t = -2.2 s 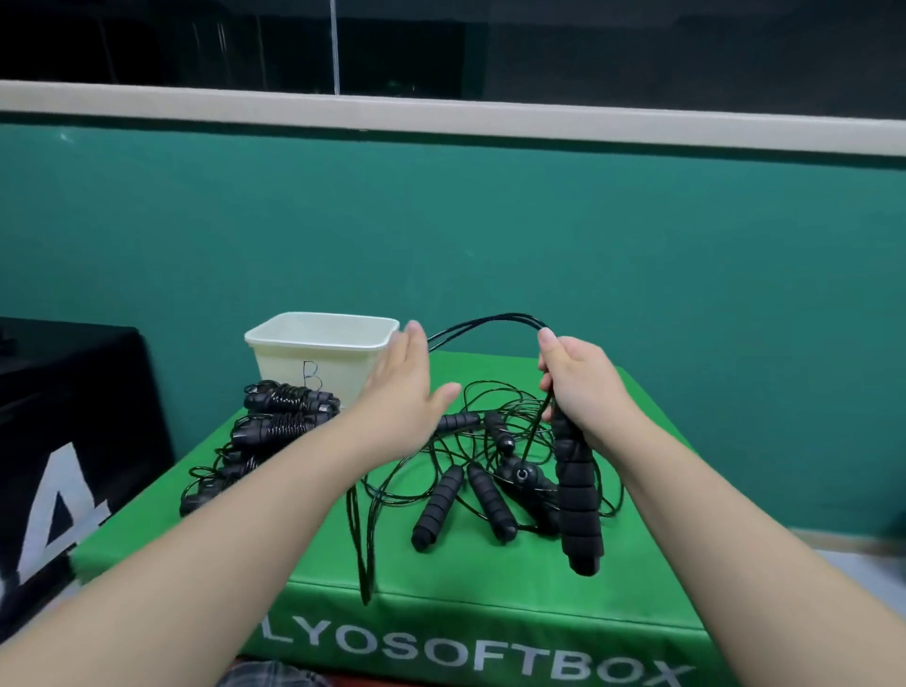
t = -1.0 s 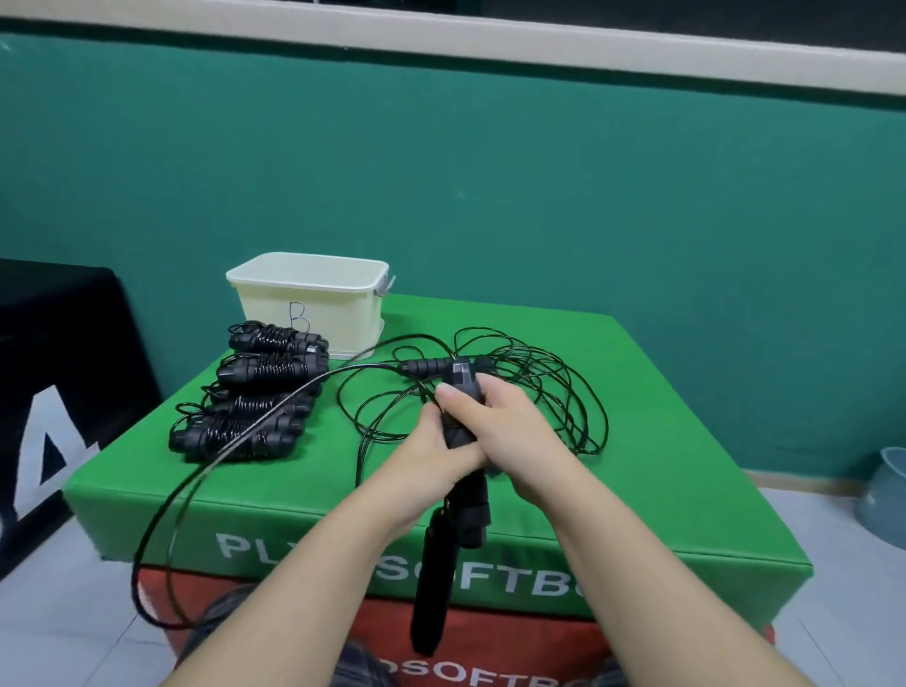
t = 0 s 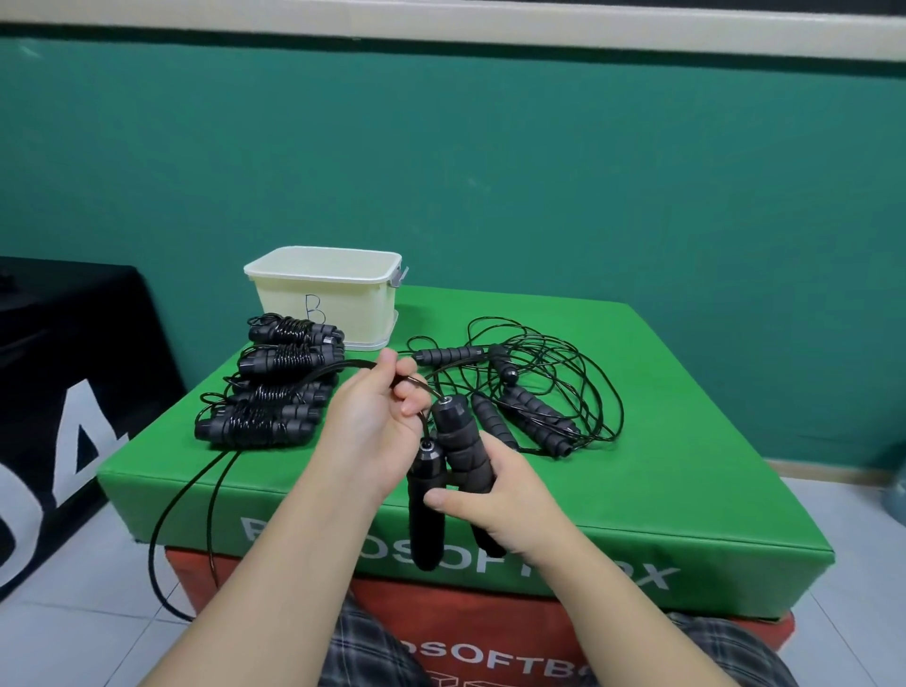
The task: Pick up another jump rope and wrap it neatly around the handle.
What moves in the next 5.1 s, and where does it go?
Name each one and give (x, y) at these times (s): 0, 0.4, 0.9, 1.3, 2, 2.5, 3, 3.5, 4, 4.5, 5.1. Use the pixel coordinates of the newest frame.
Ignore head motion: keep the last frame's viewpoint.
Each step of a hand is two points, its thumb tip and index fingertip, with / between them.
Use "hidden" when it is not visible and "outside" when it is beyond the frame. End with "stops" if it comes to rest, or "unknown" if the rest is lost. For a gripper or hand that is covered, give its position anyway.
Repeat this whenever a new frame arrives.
black jump rope with foam handles: (450, 475) (465, 475) (480, 475) (467, 474) (476, 470) (492, 462) (509, 457) (511, 457) (522, 441) (524, 435) (470, 444)
left hand: (395, 353)/(393, 360) (416, 370)/(427, 365) (479, 442)/(478, 421) (467, 429)/(442, 410) (451, 412)/(453, 428) (447, 430)/(441, 425) (420, 438)/(393, 467) (457, 456)/(431, 476) (454, 446)/(463, 420) (495, 487)/(505, 443) (505, 434)/(470, 414)
right hand: (421, 503)/(432, 456) (437, 483)/(453, 455) (449, 479)/(458, 445) (439, 484)/(452, 438) (476, 504)/(479, 480) (517, 495)/(505, 436) (529, 480)/(521, 427) (533, 478)/(526, 429) (486, 454)/(504, 454) (489, 439)/(501, 440) (467, 500)/(476, 459)

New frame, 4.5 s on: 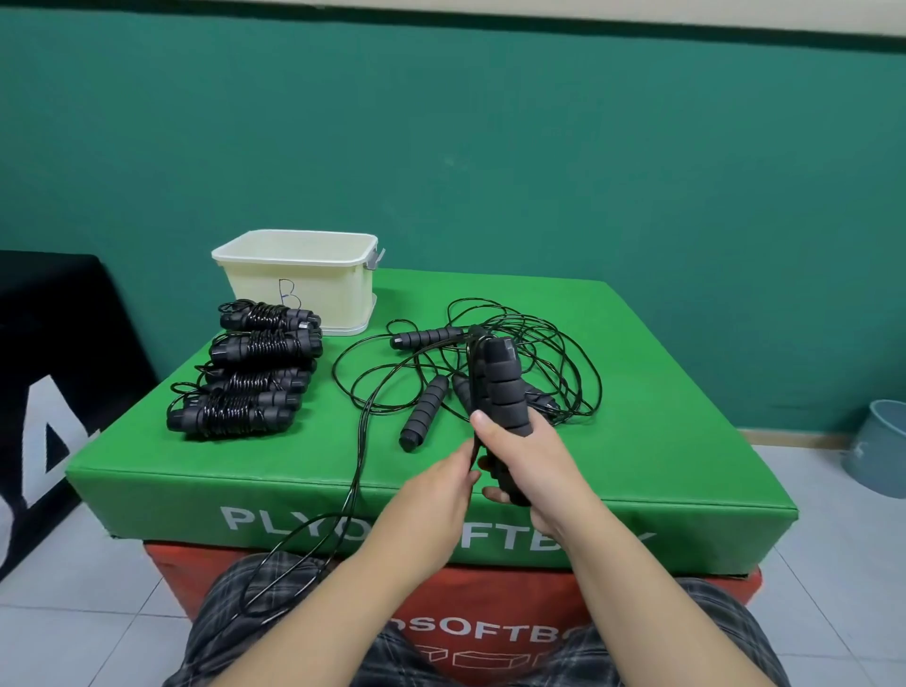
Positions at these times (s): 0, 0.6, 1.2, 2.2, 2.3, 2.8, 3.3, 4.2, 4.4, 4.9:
black jump rope with foam handles: (504, 411) (450, 422) (491, 406) (519, 396) (534, 391) (482, 425) (471, 412) (518, 353) (519, 350) (514, 362)
left hand: (476, 463)/(485, 419) (484, 410)/(450, 392) (491, 468)/(459, 409) (419, 430)/(419, 445) (397, 421)/(400, 430) (398, 356)/(385, 358) (482, 321)/(473, 330) (512, 424)/(501, 448) (514, 408)/(538, 444) (494, 403)/(486, 432)
right hand: (469, 416)/(481, 417) (449, 478)/(457, 437) (479, 450)/(486, 439) (489, 439)/(495, 428) (500, 435)/(504, 421) (495, 463)/(485, 429) (501, 424)/(504, 381) (497, 374)/(552, 358) (500, 376)/(553, 354) (504, 384)/(548, 368)

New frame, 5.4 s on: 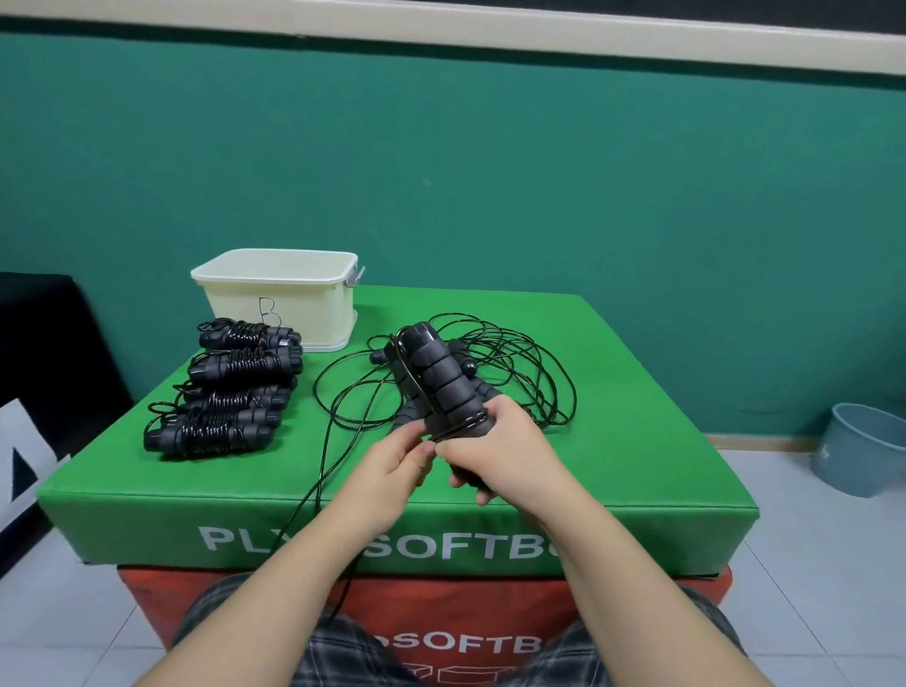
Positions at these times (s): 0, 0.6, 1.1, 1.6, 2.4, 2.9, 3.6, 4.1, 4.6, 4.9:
black jump rope with foam handles: (446, 401) (431, 408) (444, 404) (437, 400) (421, 402) (451, 403) (434, 406) (424, 407) (447, 393) (445, 394)
left hand: (438, 438)/(448, 446) (429, 434)/(436, 444) (440, 443)/(457, 446) (423, 435)/(434, 430) (414, 426)/(410, 443) (430, 446)/(453, 427) (428, 413)/(413, 450) (430, 423)/(408, 457) (431, 433)/(445, 430) (430, 429)/(408, 423)
right hand: (434, 451)/(458, 420) (440, 435)/(452, 395) (447, 439)/(474, 381) (445, 420)/(443, 407) (416, 458)/(448, 386) (449, 433)/(485, 387) (467, 416)/(440, 438) (415, 458)/(449, 381) (439, 442)/(469, 386) (433, 433)/(445, 415)

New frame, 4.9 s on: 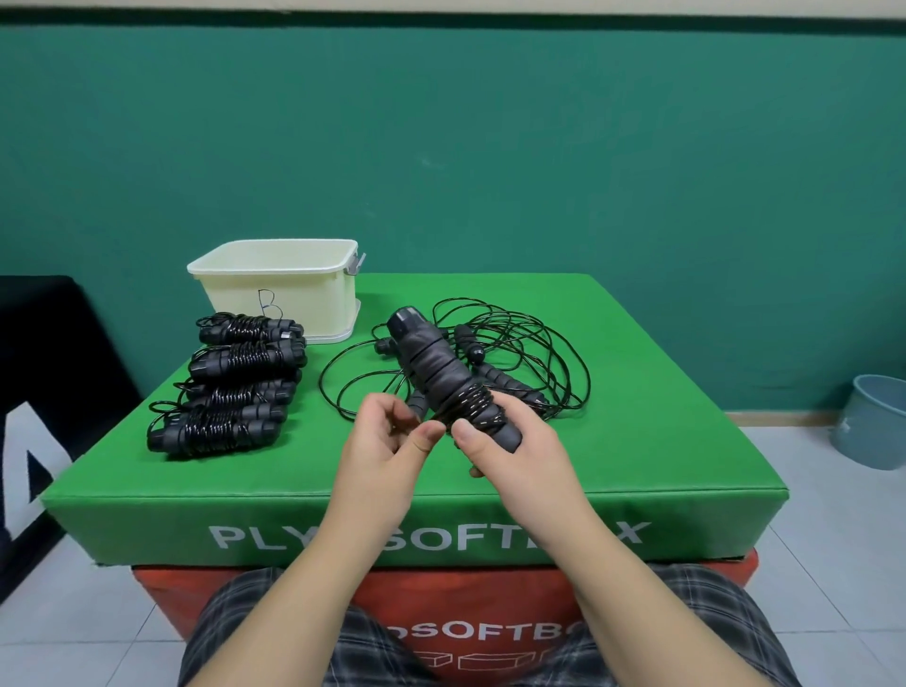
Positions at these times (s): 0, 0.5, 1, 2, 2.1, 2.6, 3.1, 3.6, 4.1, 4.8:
black jump rope with foam handles: (453, 382) (436, 397) (450, 389) (449, 389) (443, 386) (447, 388) (466, 392) (453, 403) (440, 399) (463, 384)
left hand: (439, 421)/(415, 415) (434, 422)/(427, 449) (435, 419)/(442, 440) (426, 407)/(437, 434) (422, 400)/(430, 432) (428, 408)/(435, 412) (438, 422)/(452, 429) (440, 425)/(446, 405) (444, 409)/(416, 437) (440, 419)/(460, 415)
right hand: (443, 425)/(455, 405) (464, 419)/(475, 380) (440, 447)/(480, 364) (469, 407)/(446, 416) (467, 397)/(447, 422) (430, 439)/(474, 355) (482, 457)/(476, 386) (475, 462)/(456, 401) (475, 438)/(453, 387) (458, 436)/(481, 356)

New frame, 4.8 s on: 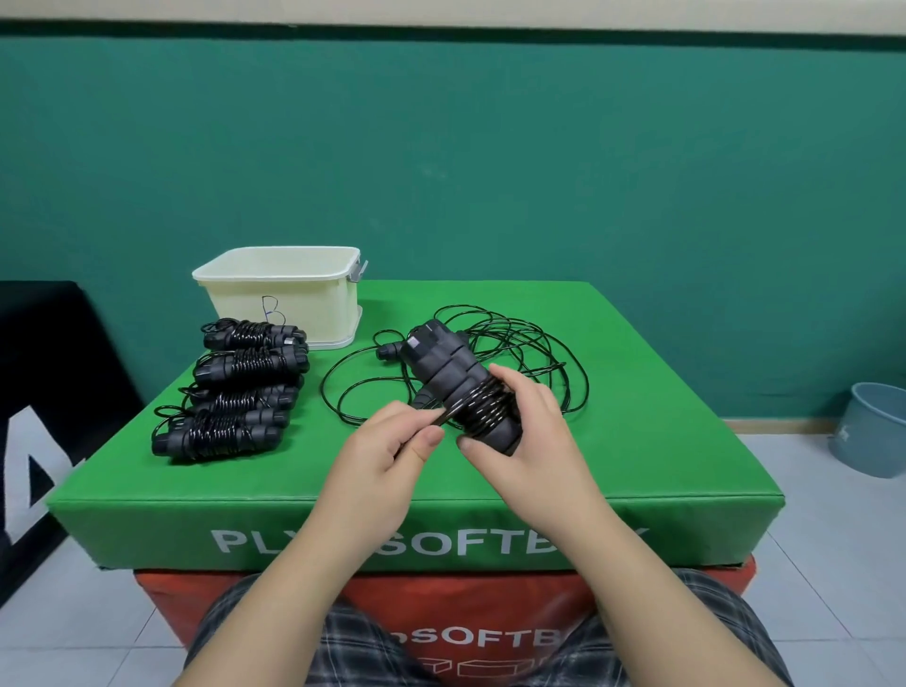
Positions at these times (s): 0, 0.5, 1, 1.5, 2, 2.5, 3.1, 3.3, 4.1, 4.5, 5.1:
black jump rope with foam handles: (464, 390) (455, 391) (432, 397) (429, 399) (460, 396) (452, 389) (454, 386) (442, 396) (434, 395) (451, 389) (445, 401)
left hand: (443, 424)/(461, 420) (433, 414)/(417, 416) (428, 396)/(412, 418) (422, 400)/(394, 439) (436, 429)/(464, 424) (435, 405)/(407, 433) (416, 417)/(402, 426) (422, 421)/(406, 429) (418, 399)/(403, 438) (440, 411)/(440, 425) (427, 411)/(428, 398)
right hand: (460, 441)/(483, 363) (456, 441)/(466, 391) (462, 416)/(465, 379) (414, 472)/(447, 362) (470, 458)/(488, 353) (464, 457)/(473, 373) (457, 453)/(469, 369) (459, 464)/(450, 389) (459, 413)/(444, 366) (448, 438)/(476, 356) (455, 425)/(454, 385)

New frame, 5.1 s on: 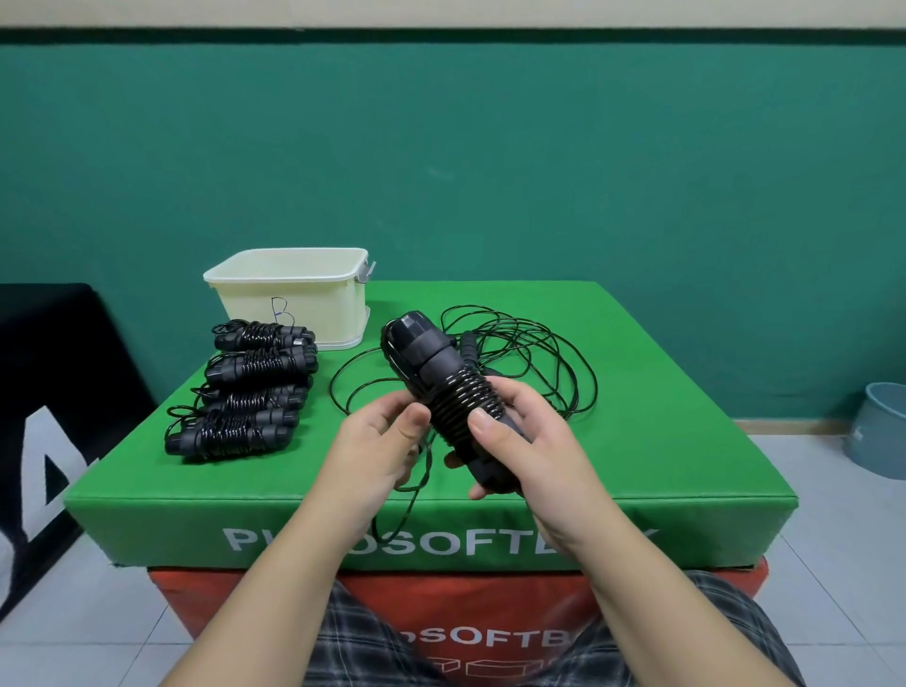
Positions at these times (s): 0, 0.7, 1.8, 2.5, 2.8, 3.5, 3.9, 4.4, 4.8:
black jump rope with foam handles: (454, 401) (454, 397) (463, 403) (446, 416) (458, 416) (473, 403) (461, 419) (461, 426) (450, 415)
left hand: (437, 411)/(437, 398) (442, 412)/(431, 432) (430, 408)/(427, 418) (429, 391)/(407, 433) (453, 405)/(418, 444) (445, 418)/(426, 445) (423, 409)/(424, 425) (433, 406)/(434, 414) (430, 387)/(413, 408)
right hand: (465, 425)/(463, 385) (490, 397)/(485, 350) (470, 449)/(474, 380) (475, 416)/(449, 371) (428, 492)/(471, 358) (451, 451)/(457, 376) (440, 464)/(449, 384) (459, 461)/(462, 406) (468, 421)/(440, 376)

